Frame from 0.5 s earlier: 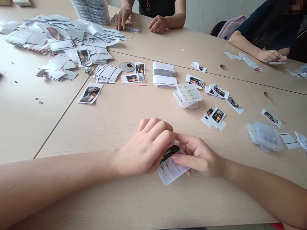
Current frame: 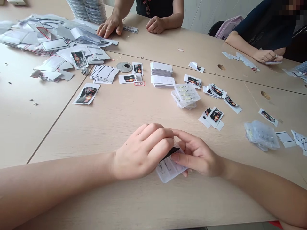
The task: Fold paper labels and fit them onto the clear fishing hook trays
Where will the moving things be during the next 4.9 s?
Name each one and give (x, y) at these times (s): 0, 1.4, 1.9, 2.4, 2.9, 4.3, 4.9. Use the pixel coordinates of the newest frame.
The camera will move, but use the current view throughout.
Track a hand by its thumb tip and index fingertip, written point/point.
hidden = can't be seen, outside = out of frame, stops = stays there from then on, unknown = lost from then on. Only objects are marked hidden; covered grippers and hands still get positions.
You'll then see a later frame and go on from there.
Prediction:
clear fishing hook tray: (170, 163) (171, 150) (171, 146) (171, 147) (166, 155) (165, 152) (165, 152)
black printed sticker label: (169, 152) (170, 146) (165, 141) (162, 140) (165, 140) (171, 137) (164, 149)
left hand: (168, 149)/(171, 149) (158, 144)/(168, 153) (158, 135)/(154, 141) (159, 131)/(154, 136) (163, 133)/(163, 132) (162, 136)/(155, 144) (154, 150)/(148, 158)
right hand: (173, 157)/(160, 130) (174, 148)/(165, 123) (174, 146)/(168, 120) (175, 150)/(169, 125) (173, 158)/(170, 135) (180, 138)/(190, 149) (173, 146)/(189, 155)

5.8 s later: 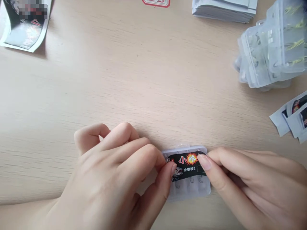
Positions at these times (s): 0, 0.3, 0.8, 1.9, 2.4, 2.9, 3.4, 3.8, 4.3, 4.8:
clear fishing hook tray: (186, 174) (186, 174) (186, 174) (189, 170) (190, 169) (190, 170) (215, 227) outside (224, 220) (225, 213)
black printed sticker label: (186, 165) (186, 163) (186, 162) (187, 160) (188, 160) (190, 159) hidden hidden (253, 224) (246, 217)
left hand: (165, 168)/(156, 183) (168, 162)/(154, 187) (171, 156)/(160, 186) (173, 153)/(163, 182) (178, 156)/(154, 185) (170, 162)/(159, 166) unknown
right hand: (204, 163)/(216, 187) (203, 164)/(203, 177) (202, 162)/(211, 184) (204, 161)/(220, 188) (200, 157)/(224, 184) (211, 153)/(213, 154) unknown

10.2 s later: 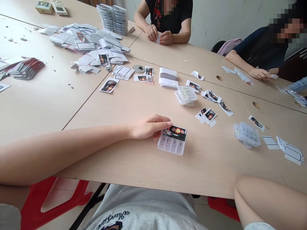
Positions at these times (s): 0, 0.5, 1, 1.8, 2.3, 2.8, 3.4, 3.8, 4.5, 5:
clear fishing hook tray: (173, 140) (173, 139) (176, 135) (177, 129) (202, 70) (183, 56) (183, 56) (183, 56) hidden hidden
black printed sticker label: (175, 133) (175, 132) (176, 127) (177, 121) (204, 67) (185, 56) (185, 56) (185, 56) hidden hidden
clear tray with yellow-tied hooks: (187, 94) (187, 94) (187, 94) (187, 94) (187, 94) (187, 94) (185, 91) (185, 99) (168, 128) (168, 128)
left hand: (174, 124)/(166, 136) (174, 124)/(166, 135) (173, 121)/(169, 133) (171, 115)/(171, 126) (170, 113)/(175, 116) (170, 117)/(174, 120) (170, 116)/(174, 121) (167, 120)/(167, 109) (166, 137)/(175, 128) (165, 137)/(176, 129)

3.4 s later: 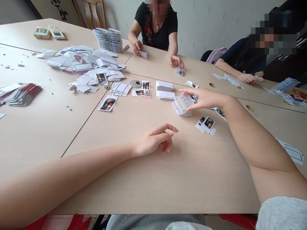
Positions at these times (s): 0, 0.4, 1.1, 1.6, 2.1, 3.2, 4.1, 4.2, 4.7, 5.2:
clear tray with yellow-tied hooks: (184, 102) (186, 112) (172, 142) (172, 142) (172, 142) (177, 154) stops
black printed sticker label: (221, 112) (221, 112) (221, 112) (228, 112) (235, 112) (184, 133) (186, 128) (186, 128) (188, 131) (191, 129)
white label backing paper: (222, 115) (222, 115) (222, 115) (228, 114) (234, 113) (179, 138) (174, 139) (173, 140) (172, 144) (170, 144)
left hand: (173, 132)/(178, 135) (170, 135)/(169, 123) (171, 152)/(179, 141) (170, 152)/(180, 142) (170, 153)/(180, 143) (174, 135)/(172, 140) (170, 136)/(171, 138) (169, 137)/(171, 139) (170, 142)/(174, 144) (168, 143)/(174, 146)
right hand: (187, 110)/(179, 91) (182, 123)/(183, 103) (220, 107)/(219, 104) unknown

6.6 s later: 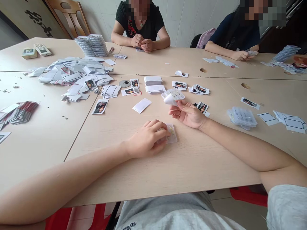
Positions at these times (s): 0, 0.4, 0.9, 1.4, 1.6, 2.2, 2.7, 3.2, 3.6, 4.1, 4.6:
clear tray with yellow-tied hooks: (166, 134) (164, 134) (164, 134) (164, 134) (164, 134) (161, 128) (163, 124) (163, 123) (163, 121) (164, 122) (164, 124)
black printed sticker label: (170, 100) (168, 117) (161, 120) (165, 119) stops
left hand: (165, 142)/(171, 138) (166, 133)/(161, 130) (160, 122)/(155, 127) (157, 120)/(155, 125) (156, 120)/(155, 126) (161, 135)/(157, 122) (162, 130)/(154, 122) (156, 119)/(152, 123) (158, 119)/(154, 124) stops
right hand: (178, 103)/(175, 104) (170, 122)/(169, 117) (168, 126)/(166, 124) (169, 120)/(170, 106) (168, 118)/(169, 116) (170, 116)/(175, 120) (168, 118)/(172, 121) (168, 118)/(171, 121) (170, 116)/(174, 121) (169, 116)/(175, 122) (169, 117)/(176, 123)

